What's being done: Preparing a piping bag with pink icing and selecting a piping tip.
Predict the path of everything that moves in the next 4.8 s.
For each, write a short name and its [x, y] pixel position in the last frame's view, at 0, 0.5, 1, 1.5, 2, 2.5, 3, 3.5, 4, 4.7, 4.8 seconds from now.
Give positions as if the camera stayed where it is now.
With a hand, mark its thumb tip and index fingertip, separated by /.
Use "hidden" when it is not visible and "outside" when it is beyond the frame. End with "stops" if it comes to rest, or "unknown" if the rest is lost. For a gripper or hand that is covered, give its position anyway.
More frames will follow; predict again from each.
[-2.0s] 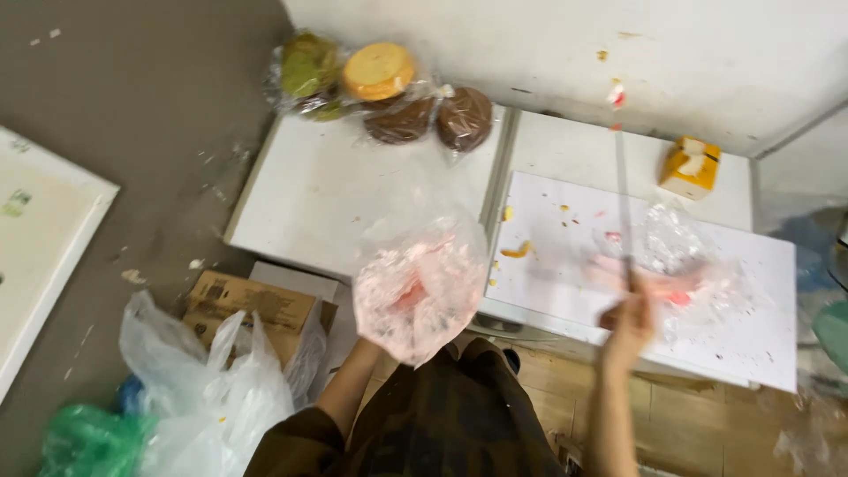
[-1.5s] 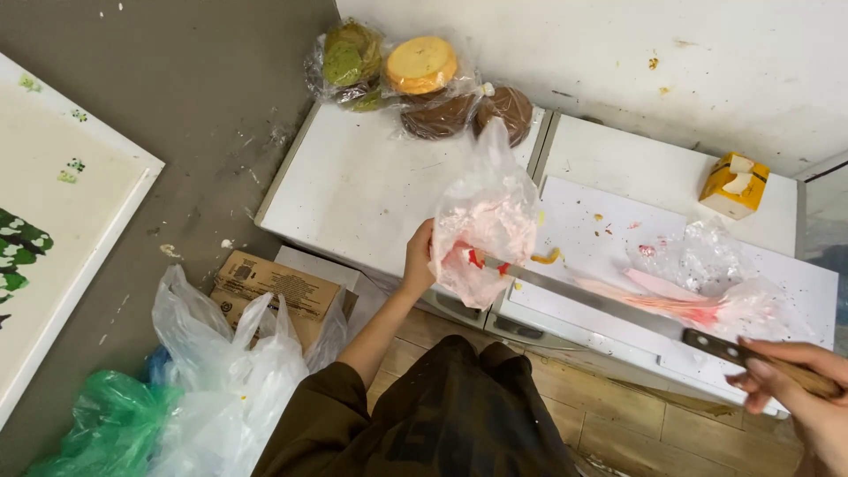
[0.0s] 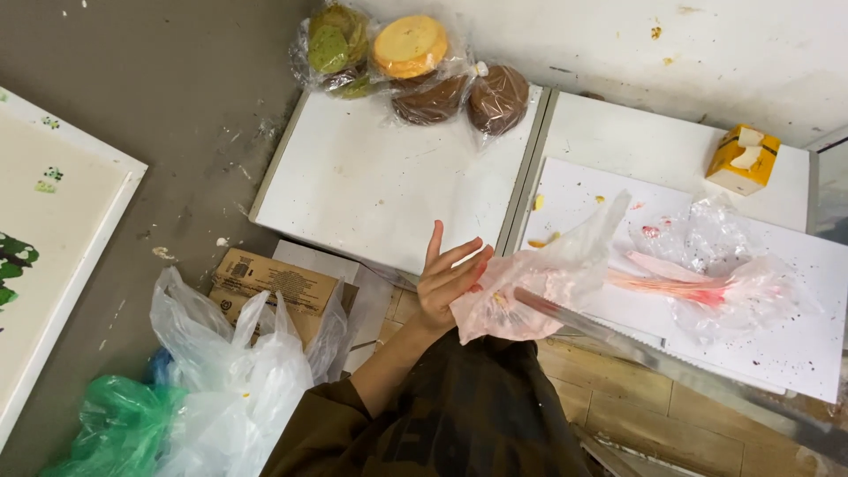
piping bag filled with pink icing: [530, 289] [531, 292] [499, 278] [498, 263] [499, 259] [501, 261] [501, 259] [508, 263] [507, 257] [524, 276] [531, 280]
long serrated knife with wooden handle: hidden hidden [780, 296] [719, 288] [731, 313] [780, 318] [659, 323] [680, 333] [689, 343] [571, 234] [571, 234]
left hand: [488, 280]/[487, 262] [489, 281]/[490, 267] [477, 271]/[470, 252] [471, 266]/[461, 242] [468, 266]/[460, 239] [470, 264]/[463, 242] [458, 258]/[464, 237] [483, 270]/[474, 241] [477, 259]/[472, 235] [490, 267]/[491, 254] [494, 268]/[496, 254]

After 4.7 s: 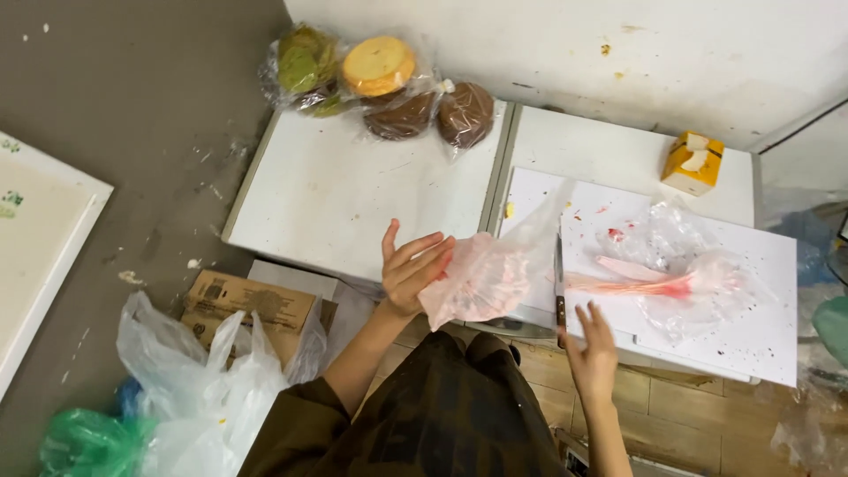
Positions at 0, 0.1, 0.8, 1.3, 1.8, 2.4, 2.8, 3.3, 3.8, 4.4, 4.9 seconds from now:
piping bag filled with pink icing: [485, 276] [492, 278] [513, 274] [518, 290] [512, 287] [509, 287] [513, 283] [507, 287] [489, 287] [556, 311] [632, 377]
left hand: [453, 268]/[453, 256] [456, 269]/[457, 256] [476, 288]/[468, 261] [485, 289]/[480, 261] [476, 275]/[472, 268] [484, 288]/[473, 260] [485, 281]/[474, 259] [473, 282]/[463, 264] [455, 278]/[449, 259] [513, 302]/[511, 271] [644, 388]/[654, 363]
right hand: [565, 331]/[578, 310] [572, 325]/[580, 308] [493, 309]/[498, 298] [520, 326]/[536, 344] [531, 410]/[531, 316] [484, 373]/[495, 291] [493, 382]/[503, 304] [671, 331]/[640, 296] [602, 328]/[613, 316] [561, 292]/[564, 285] [598, 378]/[601, 343]

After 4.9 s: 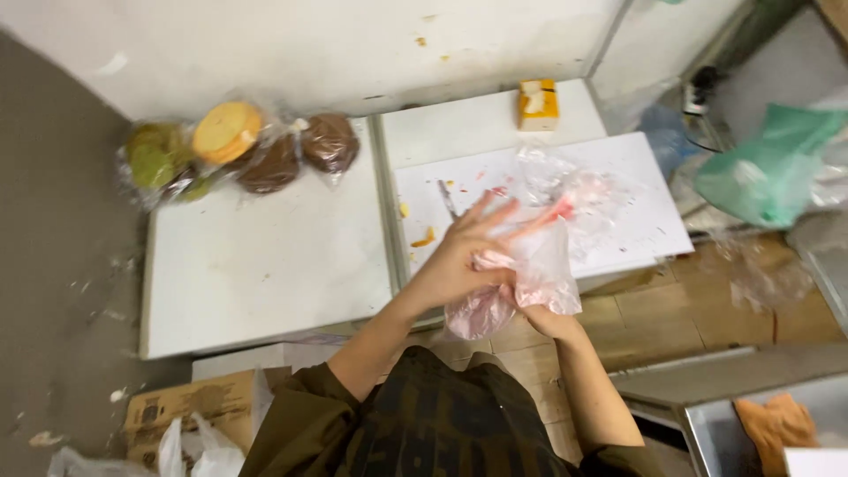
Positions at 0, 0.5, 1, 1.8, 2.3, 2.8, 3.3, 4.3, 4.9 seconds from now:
piping bag filled with pink icing: [519, 281] [638, 349] [685, 417] [647, 435] outside outside outside outside outside
left hand: [513, 283]/[512, 260] [649, 341]/[672, 320] [670, 416]/[774, 400] [657, 423]/[677, 431] [768, 473]/outside outside outside outside outside
right hand: [506, 297]/[500, 268] [613, 337]/[596, 327] [639, 373]/[643, 362] [649, 372]/[659, 358] outside/[749, 455] outside outside outside outside

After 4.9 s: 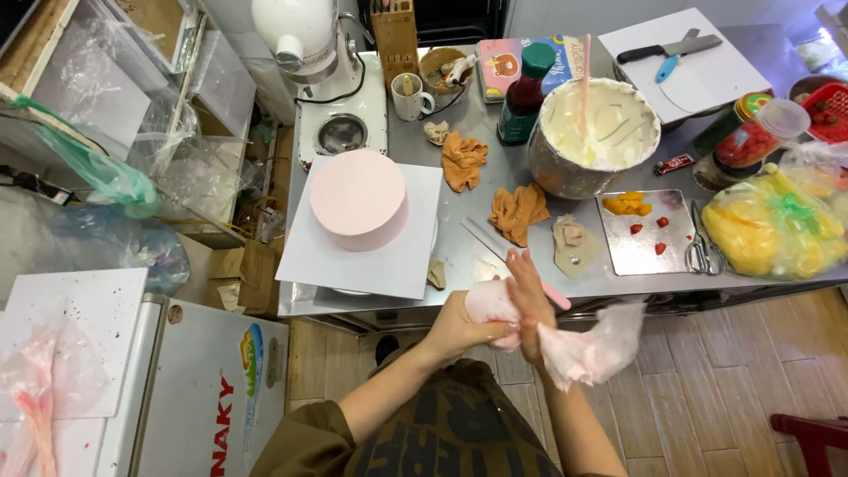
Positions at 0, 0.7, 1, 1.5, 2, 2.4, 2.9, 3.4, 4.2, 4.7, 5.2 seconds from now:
piping bag filled with pink icing: [501, 311] [501, 303] [541, 331] [540, 324] [527, 321] [508, 315] [501, 311] [517, 313] [492, 349] [518, 333] [519, 325]
left hand: [512, 335]/[513, 322] [483, 290]/[484, 275] [533, 389]/[519, 355] [524, 378]/[540, 335] [525, 373]/[540, 326] [509, 356]/[509, 306] [509, 357]/[506, 313] [486, 362]/[490, 342] [481, 343]/[490, 316] [511, 379]/[513, 341] [511, 371]/[522, 343]
right hand: [536, 312]/[511, 266] [524, 323]/[507, 282] [561, 312]/[541, 267] [550, 332]/[571, 276] [580, 318]/[546, 266] [526, 296]/[558, 255] [532, 315]/[511, 269] [548, 279]/[547, 232] [478, 324]/[469, 292] [529, 307]/[536, 258] [546, 321]/[549, 274]

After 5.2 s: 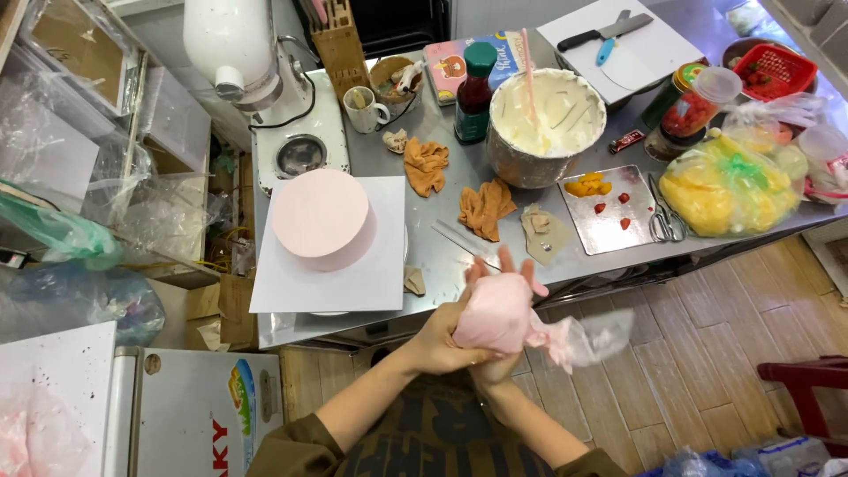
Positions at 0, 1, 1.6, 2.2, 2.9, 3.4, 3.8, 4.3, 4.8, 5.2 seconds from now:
piping bag filled with pink icing: [498, 314] [464, 297] [475, 304] [519, 326] [493, 297] [501, 304] [494, 313] [496, 307] [502, 318] [388, 368]
left hand: [497, 360]/[503, 331] [477, 328]/[474, 307] [487, 340]/[483, 315] [527, 383]/[530, 335] [515, 349]/[513, 284] [504, 357]/[505, 313] [452, 365]/[448, 333] [488, 337]/[475, 287] [446, 338]/[433, 317] [397, 426]/[396, 368]
right hand: [522, 305]/[521, 259] [513, 298]/[492, 249] [516, 292]/[493, 246] [501, 355]/[511, 262] [523, 281]/[498, 245] [600, 275]/[553, 274] [588, 277]/[560, 321] [514, 307]/[509, 266] [590, 280]/[560, 317] [431, 343]/[412, 311]

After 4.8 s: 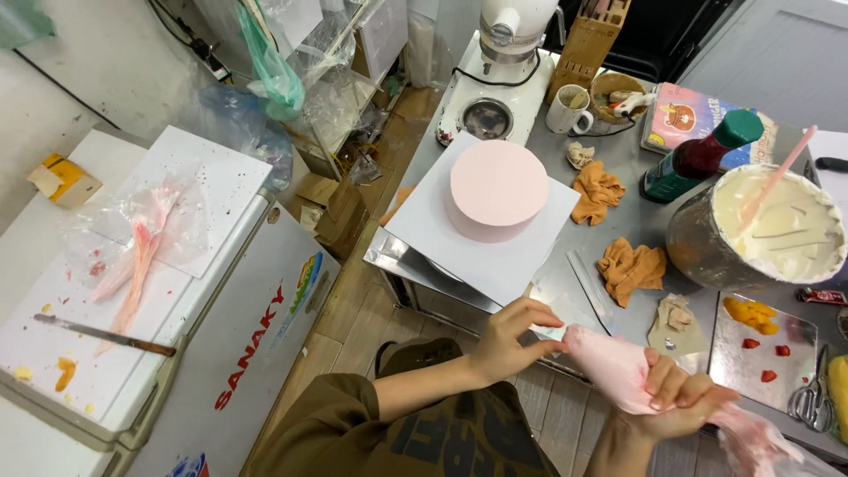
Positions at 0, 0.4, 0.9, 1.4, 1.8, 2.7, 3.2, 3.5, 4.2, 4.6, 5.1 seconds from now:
piping bag filled with pink icing: [620, 371] [500, 348] [463, 345] [498, 349] [552, 378] [600, 346] [568, 367] [562, 333] [598, 368] [612, 383] [620, 354]
left hand: [563, 356]/[563, 330] [486, 404]/[508, 354] [447, 390]/[464, 362] [469, 396]/[493, 365] [502, 410]/[522, 392] [603, 377]/[607, 355] [568, 374]/[583, 352] [547, 331]/[557, 317] [586, 416]/[604, 381] [580, 426]/[589, 398] [577, 375]/[599, 307]
right hand: [732, 392]/[674, 406] [558, 354]/[547, 312] [499, 349]/[489, 316] [509, 353]/[544, 314] [637, 383]/[625, 327] [622, 369]/[633, 330] [600, 365]/[586, 324] [598, 364]/[585, 329] [621, 335]/[630, 325] [677, 395]/[678, 347] [746, 370]/[698, 390]

